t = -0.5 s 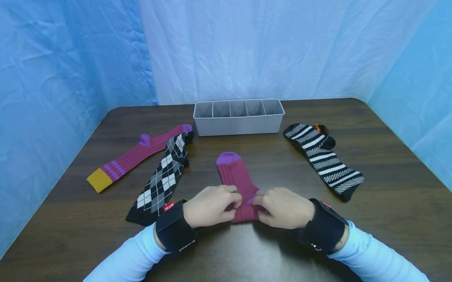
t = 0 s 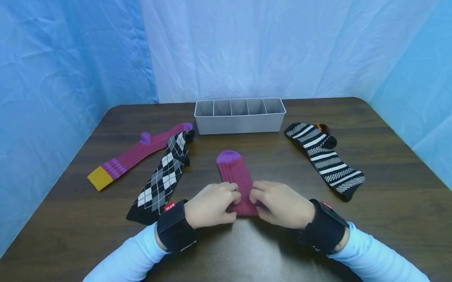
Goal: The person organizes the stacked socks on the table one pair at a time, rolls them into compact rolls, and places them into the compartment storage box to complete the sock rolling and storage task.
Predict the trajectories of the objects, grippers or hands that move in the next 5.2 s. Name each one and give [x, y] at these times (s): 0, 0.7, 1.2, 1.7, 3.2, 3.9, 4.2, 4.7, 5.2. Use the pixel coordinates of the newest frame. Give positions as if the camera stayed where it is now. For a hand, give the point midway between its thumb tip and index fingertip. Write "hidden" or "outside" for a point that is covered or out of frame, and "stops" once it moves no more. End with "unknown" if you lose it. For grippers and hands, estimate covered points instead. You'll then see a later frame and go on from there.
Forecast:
magenta sock with purple toe and yellow cuff: [242, 186] [242, 187] [242, 192] [247, 197] [250, 202] [245, 205] [245, 201] stops
left hand: [233, 211] [235, 201] [236, 211] [234, 208] [238, 210] [237, 204] [240, 204] [240, 211] [239, 207]
right hand: [252, 208] [251, 206] [248, 211] [257, 219] [253, 217] [249, 221] [252, 211] [252, 204] [248, 207]

